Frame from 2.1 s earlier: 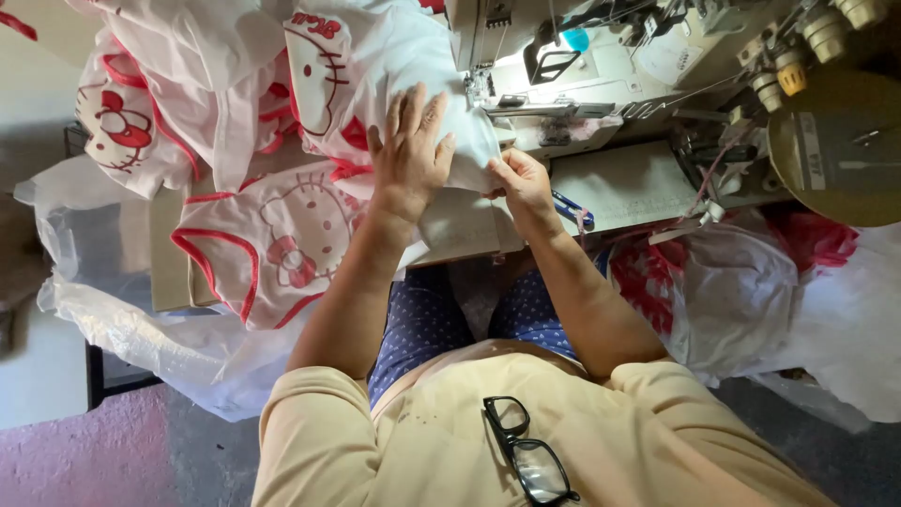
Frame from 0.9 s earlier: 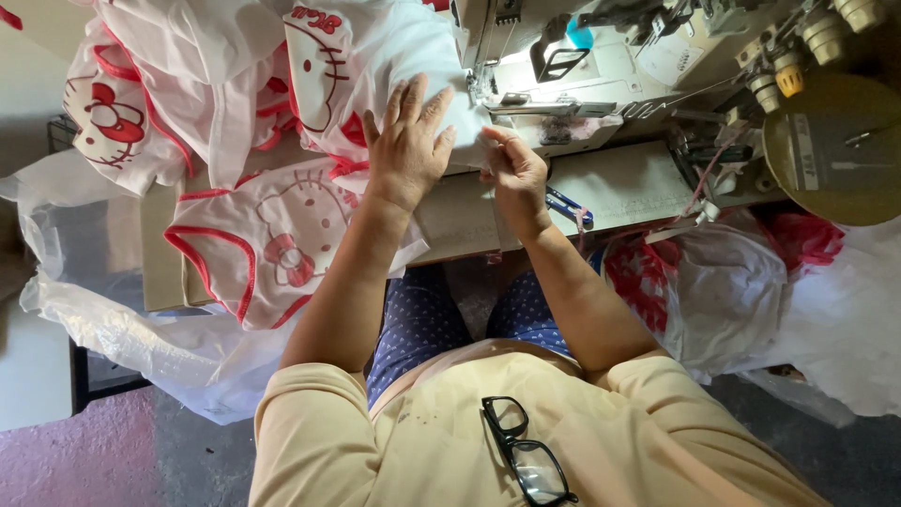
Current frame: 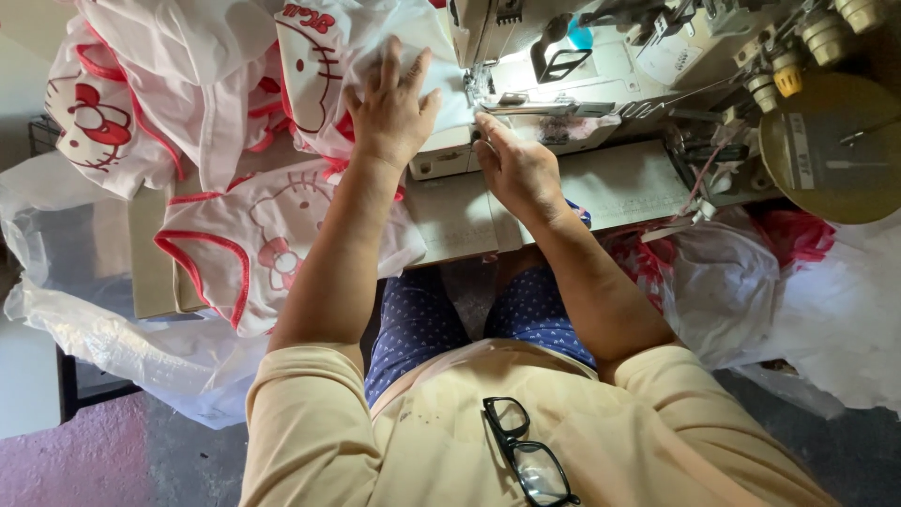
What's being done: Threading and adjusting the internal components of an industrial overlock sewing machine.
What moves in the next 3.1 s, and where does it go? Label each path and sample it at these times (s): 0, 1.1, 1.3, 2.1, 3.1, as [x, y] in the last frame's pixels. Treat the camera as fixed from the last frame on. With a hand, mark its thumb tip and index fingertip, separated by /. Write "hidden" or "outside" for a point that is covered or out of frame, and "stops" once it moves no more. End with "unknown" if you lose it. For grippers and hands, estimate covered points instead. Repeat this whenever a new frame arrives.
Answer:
white Hello Kitty baby garment with red trim: [363, 68] [363, 76] [366, 72] [294, 128] [316, 126]
blue thread snips: [579, 214] [543, 195] [547, 194] [558, 199] hidden
hinged sewing machine looper cover: [556, 130] [556, 130] [556, 130] [556, 130] [549, 183]
cream sewing machine cloth plate: [445, 144] [445, 144] [445, 144] [445, 144] [485, 116]
left hand: [440, 91]/[427, 49] [379, 110]/[364, 81] [380, 78]/[381, 71] [198, 190]/[177, 147] [431, 186]/[433, 171]
right hand: [479, 142]/[479, 113] [553, 205]/[554, 201] [558, 202]/[562, 197] [543, 200]/[554, 182] [530, 253]/[522, 220]

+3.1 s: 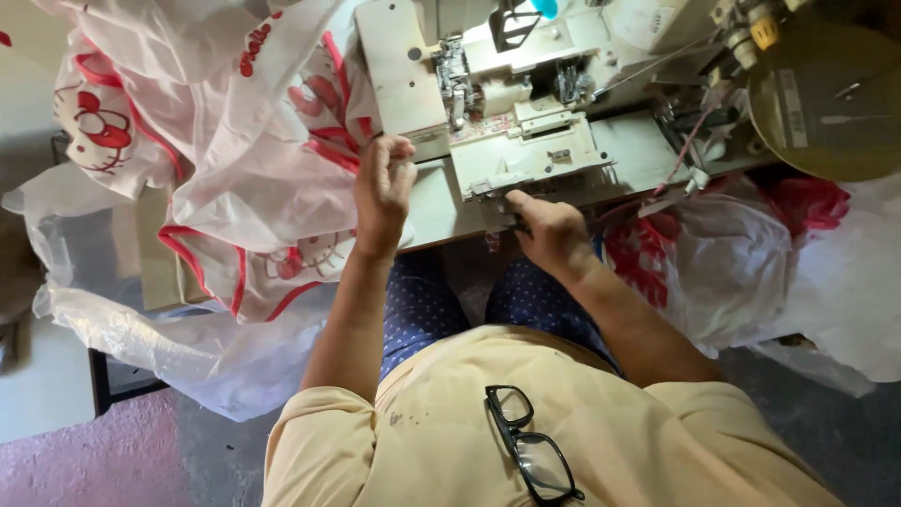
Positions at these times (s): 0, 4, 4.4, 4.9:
hinged sewing machine looper cover: [529, 158] [555, 153] stops
white sewing thread: hidden [634, 78] [643, 78] [561, 112]
left hand: [407, 166]/[408, 152] [546, 110]/[543, 113] [556, 104]/[552, 108] [545, 120]/[548, 113]
right hand: [516, 231]/[505, 197] outside [582, 115]/[589, 94] [584, 108]/[583, 111]

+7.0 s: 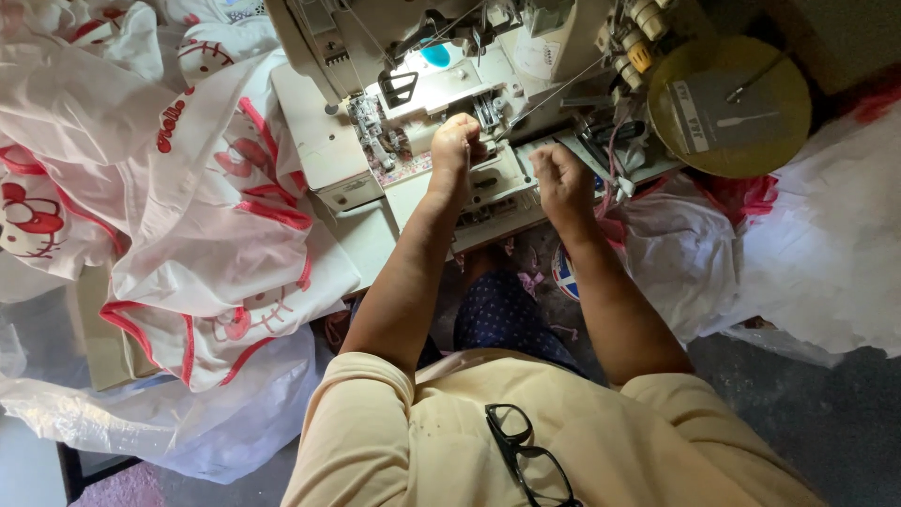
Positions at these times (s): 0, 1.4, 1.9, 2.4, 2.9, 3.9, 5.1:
metal tweezers: hidden hidden hidden [602, 167] [513, 136] [511, 159] [510, 141]
white sewing thread: [518, 124] [546, 105] [546, 105] [536, 114] stops
left hand: [478, 122]/[478, 132] [487, 318]/[487, 291] [478, 208]/[477, 201] [488, 134]/[488, 131] [485, 131]/[482, 138] [487, 134]/[478, 139] [479, 127]/[470, 128]
right hand: [535, 153]/[531, 164] [654, 208]/[658, 211] [606, 167]/[608, 166] [610, 180]/[605, 158] [544, 157]/[534, 146] [540, 165]/[523, 163] [532, 151]/[525, 148]

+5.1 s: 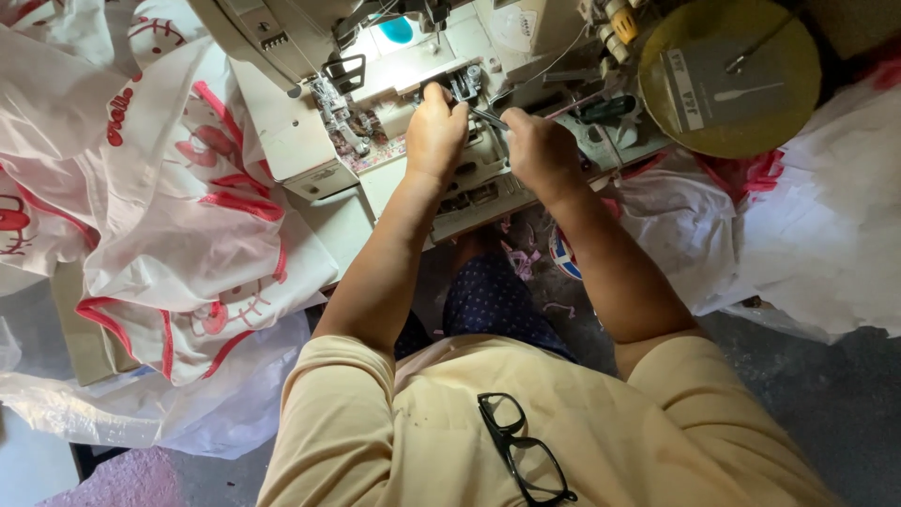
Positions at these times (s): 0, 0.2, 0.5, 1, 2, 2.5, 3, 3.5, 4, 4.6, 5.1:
blue thread snips: [560, 140] [560, 140] [560, 140] [560, 140] [516, 133] [485, 109] [486, 110] [576, 143] stops
metal tweezers: [491, 120] [489, 122] [495, 138] [635, 132] hidden hidden hidden hidden hidden hidden hidden
white sewing thread: [518, 86] [517, 87] [505, 96] [519, 83] [525, 85] [538, 78] [538, 78] [530, 84] [529, 86] [549, 209] [502, 159]
left hand: [457, 104]/[448, 106] [463, 100]/[446, 98] [444, 110]/[447, 99] [440, 107]/[444, 99] [441, 112]/[445, 106] [448, 104]/[446, 105] [443, 105]/[444, 106] [443, 180]/[444, 182] [516, 285]/[524, 288] [523, 210]/[542, 197] [510, 215]/[507, 215]
right hand: [515, 129]/[507, 127] [515, 135]/[511, 141] [521, 149]/[510, 135] [650, 155]/[648, 137] [520, 140]/[519, 128] [486, 126]/[496, 113] [489, 121]/[499, 117] [576, 163]/[581, 142] [520, 132]/[527, 109] [594, 225]/[589, 235] [592, 234]/[608, 170]

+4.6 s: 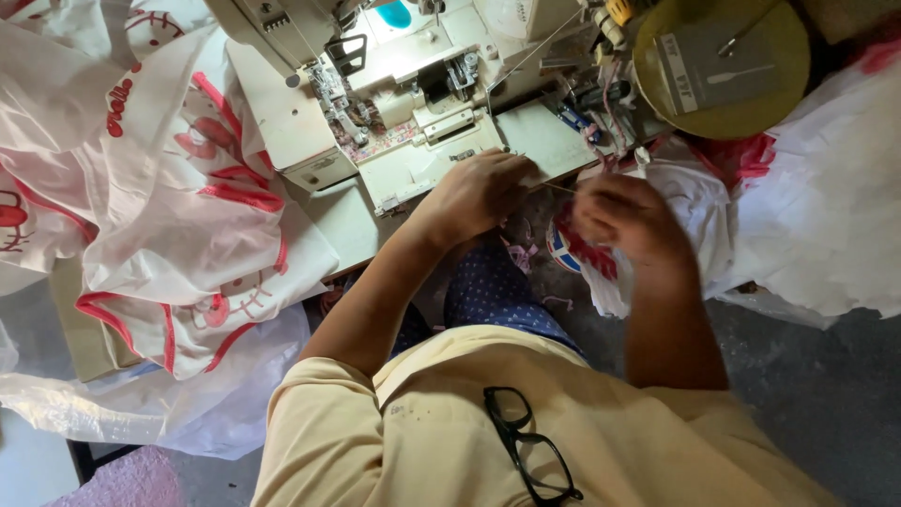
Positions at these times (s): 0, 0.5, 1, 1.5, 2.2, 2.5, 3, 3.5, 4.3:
white sewing thread: [549, 184] [501, 134] [494, 119] [501, 127] [493, 126] [495, 126] [495, 128] [495, 104] [479, 84]
left hand: [523, 189]/[542, 175] [510, 194]/[507, 194] [493, 155]/[481, 169] [467, 326]/[470, 287] [499, 177]/[501, 176] [493, 168]/[490, 179] [494, 174]/[498, 155] [488, 126]/[481, 135] [462, 119]/[467, 84]
right hand: [593, 203]/[589, 213] [593, 206]/[608, 142] [495, 177]/[490, 147] [522, 171]/[513, 182] [511, 175]/[500, 190] [498, 188]/[496, 178] [504, 173]/[502, 181] [496, 137]/[496, 149] [492, 85]/[496, 97]

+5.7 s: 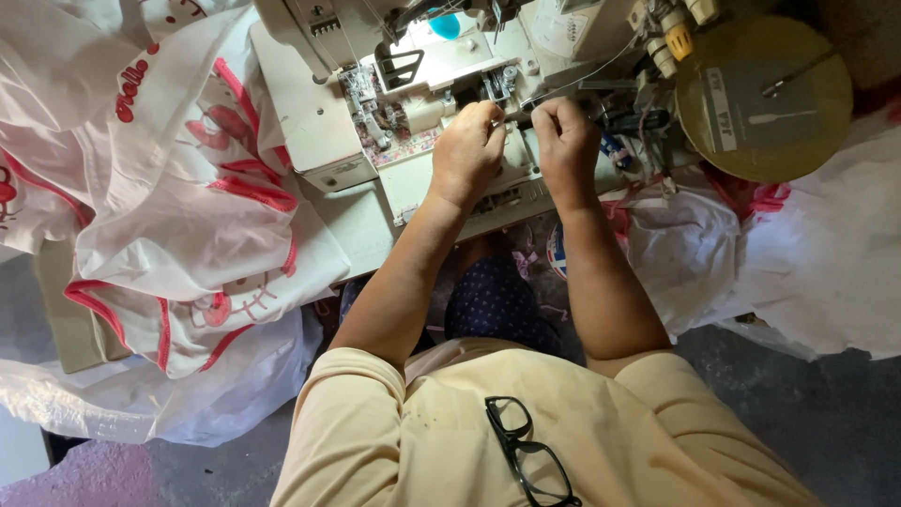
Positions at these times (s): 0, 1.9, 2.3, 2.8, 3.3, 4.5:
metal tweezers: hidden hidden hidden hidden [711, 190] [537, 135]
white sewing thread: [521, 113] [554, 95] [550, 134] [556, 119] [540, 118] [515, 126]
left hand: [503, 125]/[502, 117] [517, 135]/[512, 136] [551, 169]/[549, 167] [519, 141]/[515, 152] [517, 141]/[508, 152] [508, 131]/[511, 139]
right hand: [540, 111]/[536, 119] outside/[837, 0] [565, 178]/[561, 184] [672, 159]/[672, 155] [716, 217]/[715, 174] [558, 145]/[548, 125]

